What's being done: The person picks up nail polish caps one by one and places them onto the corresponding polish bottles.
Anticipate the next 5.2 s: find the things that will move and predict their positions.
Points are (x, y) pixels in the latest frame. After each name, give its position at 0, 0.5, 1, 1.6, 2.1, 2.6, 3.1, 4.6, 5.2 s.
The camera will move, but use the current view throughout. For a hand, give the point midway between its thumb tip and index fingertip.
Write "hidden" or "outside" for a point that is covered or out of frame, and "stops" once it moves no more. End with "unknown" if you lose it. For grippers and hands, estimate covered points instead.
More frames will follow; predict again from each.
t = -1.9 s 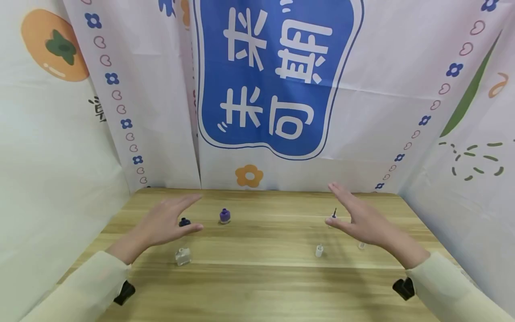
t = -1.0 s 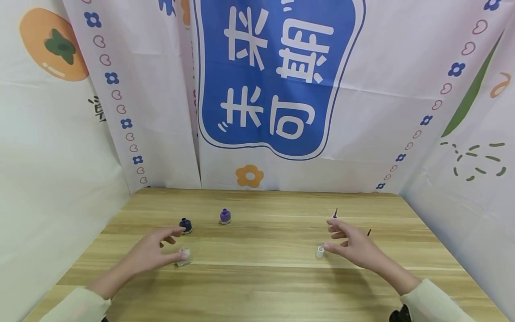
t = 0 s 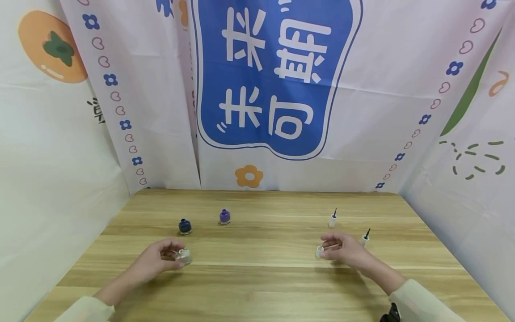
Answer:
clear nail polish bottle: (183, 258) (184, 257) (184, 258) (184, 256) (187, 248) (200, 244) (222, 243) (269, 246) (272, 247)
white nail polish cap with clear brush: (319, 251) (320, 251) (319, 252) (320, 251) (321, 245) (320, 240) (318, 238) (302, 230) (297, 235)
left hand: (178, 256) (176, 258) (176, 258) (177, 255) (181, 247) (193, 243) (214, 241) (261, 244) (264, 244)
right hand: (313, 246) (312, 250) (311, 252) (312, 250) (312, 246) (310, 239) (308, 237) (289, 229) (283, 236)

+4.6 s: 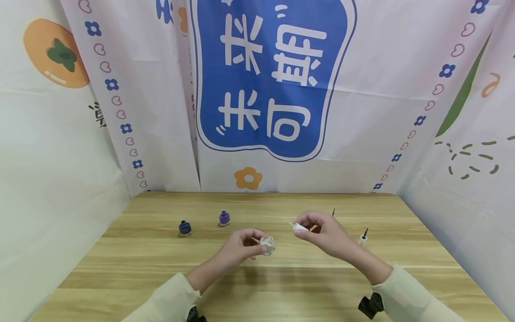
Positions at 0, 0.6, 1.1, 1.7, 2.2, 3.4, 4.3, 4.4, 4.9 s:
white nail polish cap with clear brush: (299, 229) (295, 234) (292, 236) (291, 236) (289, 237) (281, 238) stops
right hand: (287, 229) (281, 235) (279, 238) (278, 239) (276, 241) (270, 242) (270, 237) stops

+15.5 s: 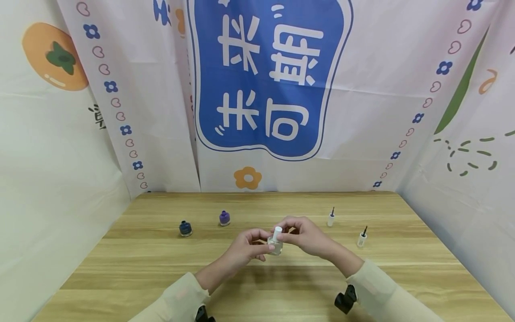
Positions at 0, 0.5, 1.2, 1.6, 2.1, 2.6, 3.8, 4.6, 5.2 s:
clear nail polish bottle: (275, 247) (276, 248) (275, 248) (275, 248) (276, 247) (277, 248) (277, 234) (278, 221) (278, 219)
white nail polish cap with clear brush: (277, 233) (278, 232) (277, 233) (278, 232) (278, 232) (279, 232) (280, 219) (279, 209) (279, 207)
left hand: (268, 243) (268, 244) (267, 244) (268, 243) (268, 242) (270, 243) (270, 229) (269, 217) (269, 215)
right hand: (267, 234) (269, 237) (265, 235) (266, 235) (268, 237) (270, 237) (270, 223) (270, 211) (271, 209)

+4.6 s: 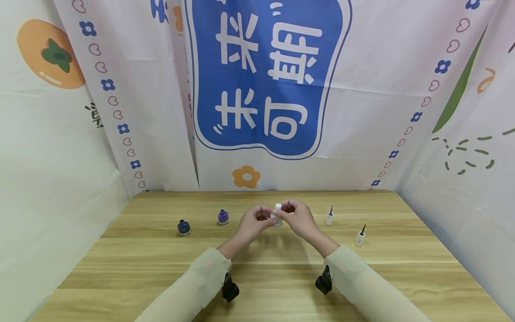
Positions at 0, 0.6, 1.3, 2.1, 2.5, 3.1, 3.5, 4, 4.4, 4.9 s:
left hand: (268, 216) (268, 214) (267, 215) (266, 218) (265, 219) (264, 219) (264, 218) (262, 215) (259, 214) (249, 206)
right hand: (269, 210) (269, 208) (270, 210) (268, 212) (267, 213) (266, 212) (265, 213) (266, 213) (273, 212) (283, 208)

